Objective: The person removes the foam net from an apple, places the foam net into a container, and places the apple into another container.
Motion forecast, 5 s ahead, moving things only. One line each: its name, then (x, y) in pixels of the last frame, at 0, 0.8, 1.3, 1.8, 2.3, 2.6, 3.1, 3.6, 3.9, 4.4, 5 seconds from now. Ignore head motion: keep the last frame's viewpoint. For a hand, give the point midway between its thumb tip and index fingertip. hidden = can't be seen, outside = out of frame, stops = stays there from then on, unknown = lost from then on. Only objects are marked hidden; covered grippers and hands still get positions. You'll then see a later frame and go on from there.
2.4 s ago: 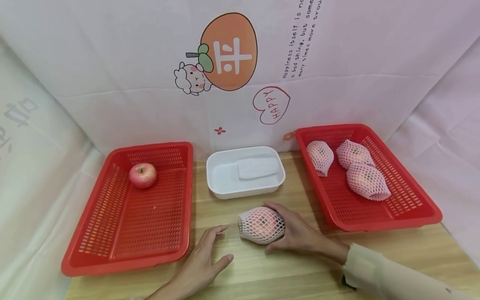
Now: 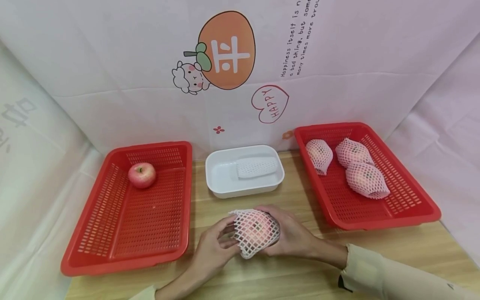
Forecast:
red apple: (257, 229) (252, 230) (251, 229) (245, 229) (242, 231) (240, 231) (233, 232) (232, 235) (224, 230) (196, 200) (169, 164)
white foam net: (254, 232) (253, 231) (251, 232) (250, 230) (248, 230) (247, 230) (252, 224) (259, 198) (255, 179) (248, 157) (247, 157)
left hand: (246, 230) (251, 229) (248, 230) (245, 229) (242, 230) (241, 231) (239, 230) (237, 232) (228, 229) (199, 197) (170, 157)
right hand: (260, 230) (258, 230) (257, 230) (259, 228) (263, 226) (266, 228) (277, 215) (281, 190) (276, 173) (267, 151) (259, 150)

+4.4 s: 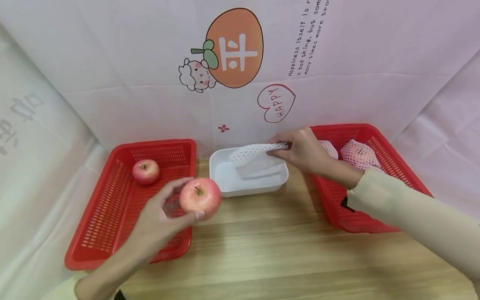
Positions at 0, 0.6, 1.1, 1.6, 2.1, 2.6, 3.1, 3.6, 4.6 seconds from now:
red apple: (200, 198) (173, 161) (168, 159) (177, 163) (178, 165) stops
white foam net: (253, 157) (252, 157) (249, 169) (251, 173) stops
left hand: (204, 195) (175, 155) (170, 153) (182, 159) (180, 160) (179, 162) (178, 163) (179, 160) (178, 156)
right hand: (272, 150) (264, 149) (261, 160) (266, 171) (267, 167) (280, 156) (302, 149) (330, 144) (376, 165)

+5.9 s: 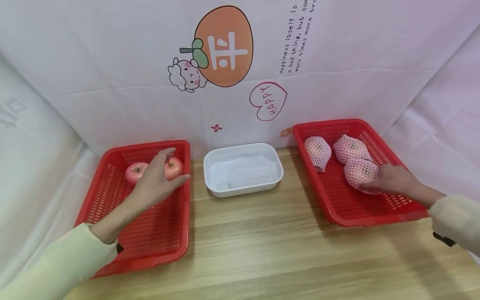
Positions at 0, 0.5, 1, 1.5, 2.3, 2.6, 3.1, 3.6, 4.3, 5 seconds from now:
red apple: (361, 175) (358, 173) (357, 173) (357, 173) (358, 175) (354, 171) (338, 168) (314, 177) (273, 203) (256, 221)
white foam net: (362, 177) (358, 174) (357, 174) (357, 174) (359, 176) (354, 172) (336, 168) (312, 178) (271, 204) (254, 221)
left hand: (185, 163) (189, 168) (197, 173) (203, 178) (207, 183) (209, 186) (213, 190) (220, 198) (227, 212) (231, 222)
right hand: (372, 186) (366, 183) (361, 180) (362, 177) (366, 179) (361, 175) (344, 171) (319, 181) (283, 202) (265, 219)

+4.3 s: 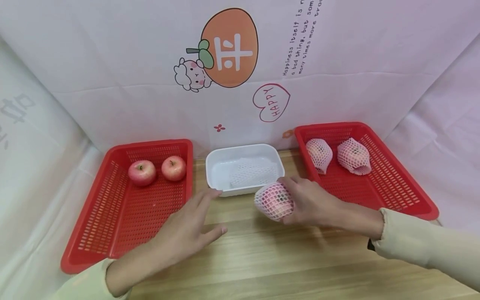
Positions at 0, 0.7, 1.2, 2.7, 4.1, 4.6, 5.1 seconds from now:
red apple: (276, 202) (258, 219) (255, 223) (258, 225) (258, 224) (260, 220) (260, 221)
white foam net: (274, 202) (257, 219) (254, 223) (257, 225) (256, 224) (258, 220) (259, 221)
left hand: (229, 210) (232, 221) (235, 225) (240, 232) (238, 227) (236, 222) (238, 222)
right hand: (285, 202) (266, 219) stops

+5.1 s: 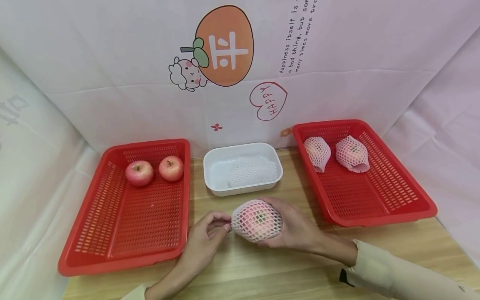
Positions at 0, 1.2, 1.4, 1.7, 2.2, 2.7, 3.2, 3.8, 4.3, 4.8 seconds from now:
red apple: (258, 221) (254, 225) (251, 225) (246, 227) (242, 228) (234, 227) (225, 228) (194, 210) (160, 184) (143, 183)
white foam net: (257, 221) (251, 226) (250, 226) (249, 228) (247, 228) (242, 225) (235, 221) (250, 171) (250, 137) (252, 131)
left hand: (235, 222) (247, 226) (249, 227) (252, 231) (248, 232) (240, 229) (232, 227) (203, 207) (167, 178) (153, 174)
right hand: (263, 221) (259, 224) (258, 224) (254, 226) (251, 228) (256, 223) (261, 216) (272, 167) (271, 135) (268, 129)

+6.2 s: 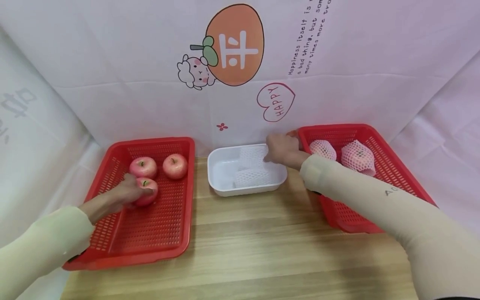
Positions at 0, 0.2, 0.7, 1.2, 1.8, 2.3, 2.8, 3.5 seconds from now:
left hand: (145, 182) (142, 184) (139, 185) (139, 184) (135, 178) (132, 173) (141, 172) (164, 176)
right hand: (273, 155) (272, 151) (276, 142) (298, 134) (333, 132) (342, 149) (337, 159) (328, 163)

